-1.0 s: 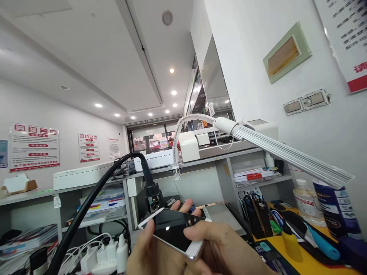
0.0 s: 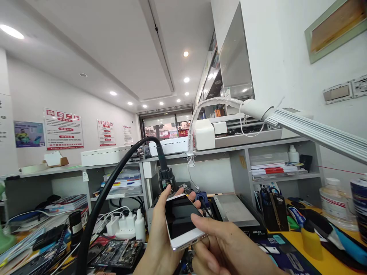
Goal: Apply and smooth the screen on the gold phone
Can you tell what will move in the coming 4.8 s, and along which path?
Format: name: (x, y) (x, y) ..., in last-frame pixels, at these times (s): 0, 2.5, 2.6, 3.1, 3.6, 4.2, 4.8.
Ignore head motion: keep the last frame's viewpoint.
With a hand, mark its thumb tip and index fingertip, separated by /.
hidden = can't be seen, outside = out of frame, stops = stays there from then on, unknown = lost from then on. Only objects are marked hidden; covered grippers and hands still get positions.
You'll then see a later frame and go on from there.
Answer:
gold smartphone with white bezel: (183, 220) (181, 195) (185, 200) (202, 213) (205, 215) stops
left hand: (175, 186)/(183, 188) (167, 190)/(191, 183) (168, 193)/(194, 181) (184, 204)/(206, 190) (184, 206)/(203, 185) (183, 209)/(196, 188) (182, 207)/(204, 188)
right hand: (191, 217)/(215, 267) (212, 230)/(208, 200) (210, 227)/(204, 190) (204, 244)/(195, 234) (201, 243)/(187, 230) (197, 246)/(187, 231) (196, 245)/(188, 223)

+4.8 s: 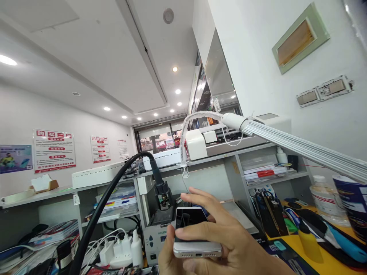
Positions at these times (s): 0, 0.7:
left hand: (172, 223)/(195, 201) (178, 209)/(206, 197)
right hand: (186, 261)/(177, 240) (191, 253)/(181, 236)

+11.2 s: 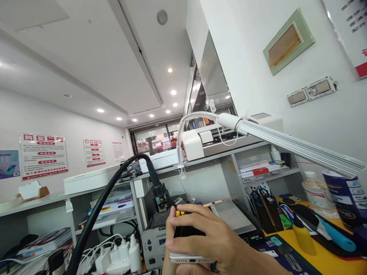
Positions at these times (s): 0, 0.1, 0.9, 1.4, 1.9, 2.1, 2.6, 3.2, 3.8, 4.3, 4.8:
right hand: (177, 274)/(168, 254) outside/(167, 250) (177, 274)/(170, 255) (178, 274)/(169, 251) (178, 274)/(168, 250) outside/(168, 249) outside/(170, 247) outside/(170, 248) outside/(170, 252) outside/(171, 262) (183, 262)/(170, 260)

